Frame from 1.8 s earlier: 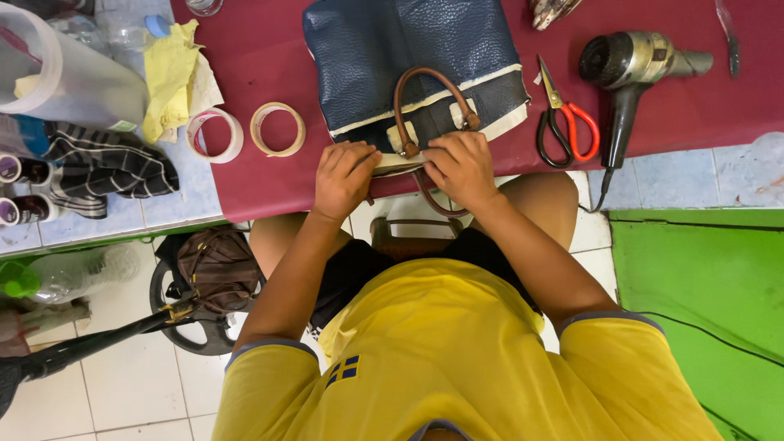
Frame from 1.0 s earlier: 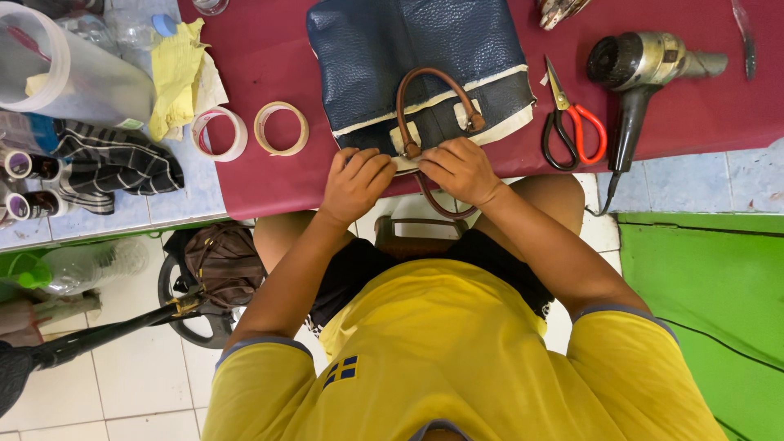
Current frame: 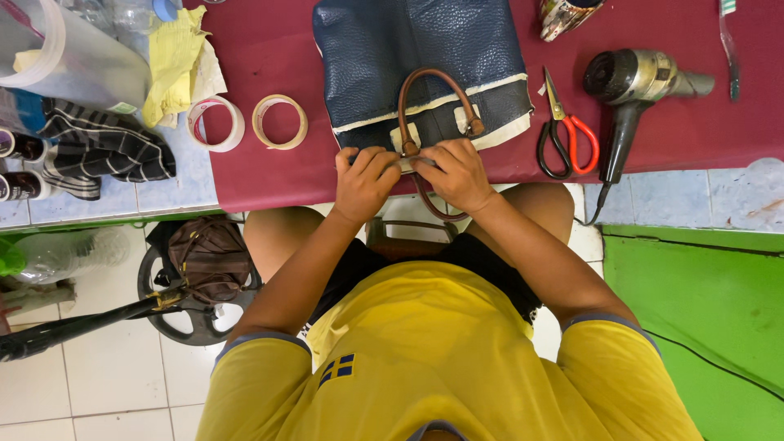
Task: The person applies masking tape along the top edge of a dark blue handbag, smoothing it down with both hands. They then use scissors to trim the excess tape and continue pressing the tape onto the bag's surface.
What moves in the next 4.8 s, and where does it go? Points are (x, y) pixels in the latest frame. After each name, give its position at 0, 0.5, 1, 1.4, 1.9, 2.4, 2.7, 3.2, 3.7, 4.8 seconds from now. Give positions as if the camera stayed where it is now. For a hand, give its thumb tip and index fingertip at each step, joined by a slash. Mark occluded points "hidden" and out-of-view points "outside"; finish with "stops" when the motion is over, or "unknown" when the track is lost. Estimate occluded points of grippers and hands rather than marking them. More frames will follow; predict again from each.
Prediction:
left hand: (398, 166)/(398, 169) (401, 170)/(404, 169) (403, 169)/(402, 169) (388, 166)/(389, 169) (373, 172)/(372, 170) (362, 175)/(366, 170) (360, 167)/(361, 173) (385, 172)/(385, 171) (371, 166)/(377, 159) (410, 150)/(408, 155)
right hand: (420, 159)/(415, 164) (416, 162)/(412, 167) (417, 157)/(421, 164) (419, 156)/(422, 165) (420, 156)/(420, 163) (419, 155)/(417, 161) (416, 154)/(416, 160) (419, 154)/(421, 161) (418, 154)/(422, 161) (446, 145)/(446, 147)

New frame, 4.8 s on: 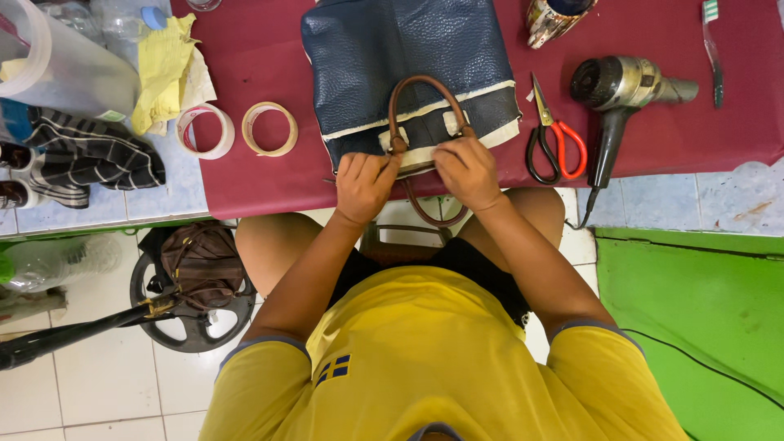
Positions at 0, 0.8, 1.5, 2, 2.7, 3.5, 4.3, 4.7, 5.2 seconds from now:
dark blue handbag with brown handles: (409, 75) (415, 74) (415, 73) (412, 69) (414, 58) stops
left hand: (398, 157)/(397, 162) (440, 145)/(441, 150) (459, 145)/(452, 150) (456, 140)/(451, 145) (450, 118)/(453, 128) (452, 120)/(452, 130) (479, 131)/(473, 125) (476, 122)/(474, 124) (479, 120)/(473, 124)
right hand: (435, 152)/(435, 153) (456, 145)/(455, 148) (461, 141)/(464, 150) (495, 131)/(495, 134) (506, 110)/(506, 117) (492, 108)/(497, 118) (491, 110)/(489, 113) stops

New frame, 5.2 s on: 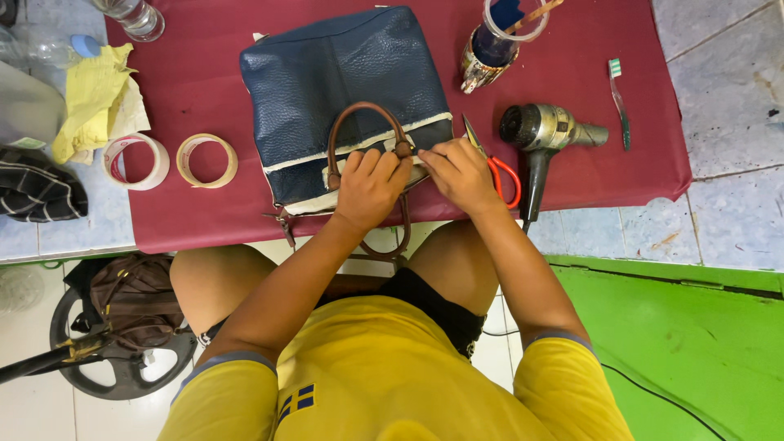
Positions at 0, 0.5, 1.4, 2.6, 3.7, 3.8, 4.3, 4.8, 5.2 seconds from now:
dark blue handbag with brown handles: (348, 104) (348, 105) (359, 106) (344, 114) (326, 115) (328, 117) (328, 113) (335, 113) (341, 116)
left hand: (407, 163)/(404, 167) (406, 162)/(406, 168) (416, 164)/(411, 170) (407, 181)/(400, 187) (273, 226)/(268, 221) (280, 222)/(276, 218) (283, 213)/(278, 211) (284, 214)/(281, 215) (284, 214)/(283, 219)
right hand: (424, 157)/(422, 153) (447, 160)/(446, 149) (451, 158)/(450, 164) (430, 165)/(431, 167) (402, 210)/(399, 206) (360, 225)/(355, 223) (306, 212)/(299, 207) (306, 208)/(301, 210) (308, 202)/(307, 208)

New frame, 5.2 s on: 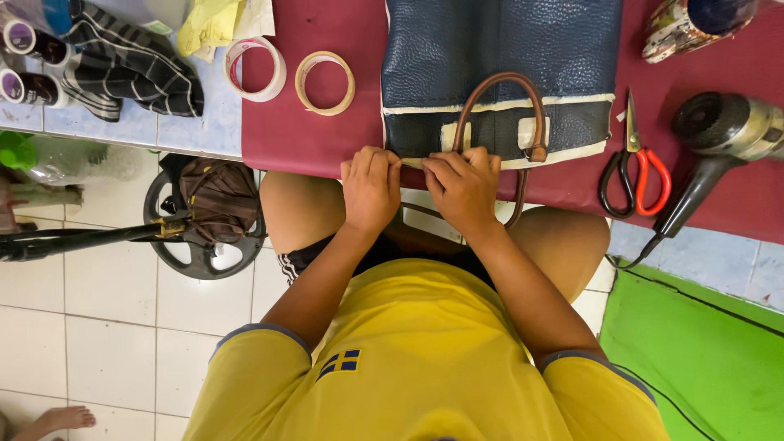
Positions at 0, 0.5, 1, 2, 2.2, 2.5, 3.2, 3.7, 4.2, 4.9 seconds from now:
left hand: (396, 160)/(395, 165) (400, 163)/(395, 166) (400, 167)/(395, 167) (394, 160)/(390, 160) (394, 161)/(390, 160) (395, 159)/(389, 158) (392, 162)/(387, 164) (417, 176)/(422, 171) (426, 173)/(441, 162) (441, 167)/(444, 166)
right hand: (433, 155)/(429, 161) (425, 163)/(419, 158) (420, 159)/(425, 157) (421, 165)/(425, 168) (424, 167)/(422, 164) (423, 169)/(420, 166) (411, 183)/(404, 157) (447, 196)/(442, 185) (488, 174)/(481, 164) (490, 158)/(491, 163)

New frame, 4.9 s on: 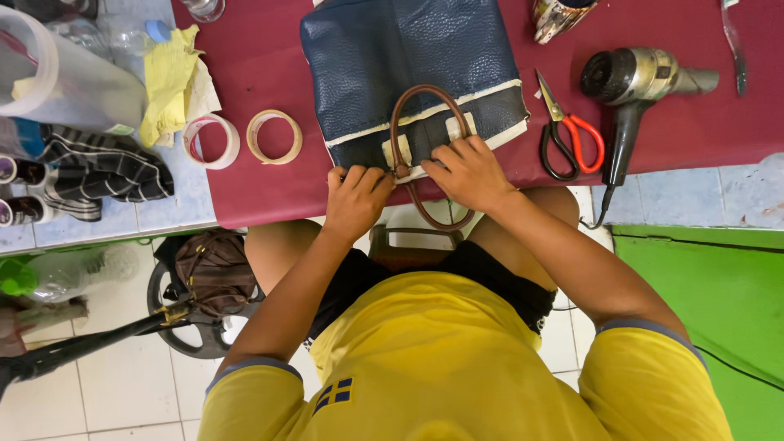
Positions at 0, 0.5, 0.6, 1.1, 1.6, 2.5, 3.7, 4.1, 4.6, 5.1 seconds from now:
left hand: (389, 181)/(392, 180) (398, 182)/(398, 182) (399, 180)/(397, 181) (393, 182)/(392, 186) (363, 190)/(365, 189) (366, 183)/(369, 179) (387, 176)/(390, 168) (393, 173)/(395, 168) stops
right hand: (427, 162)/(429, 166) (432, 155)/(428, 160) (430, 155)/(429, 161) (412, 165)/(416, 170) (410, 157)/(415, 167) (408, 156)/(411, 165) (409, 150)/(412, 161) (411, 151)/(411, 161) (406, 154)/(412, 165) (405, 158)/(410, 167)

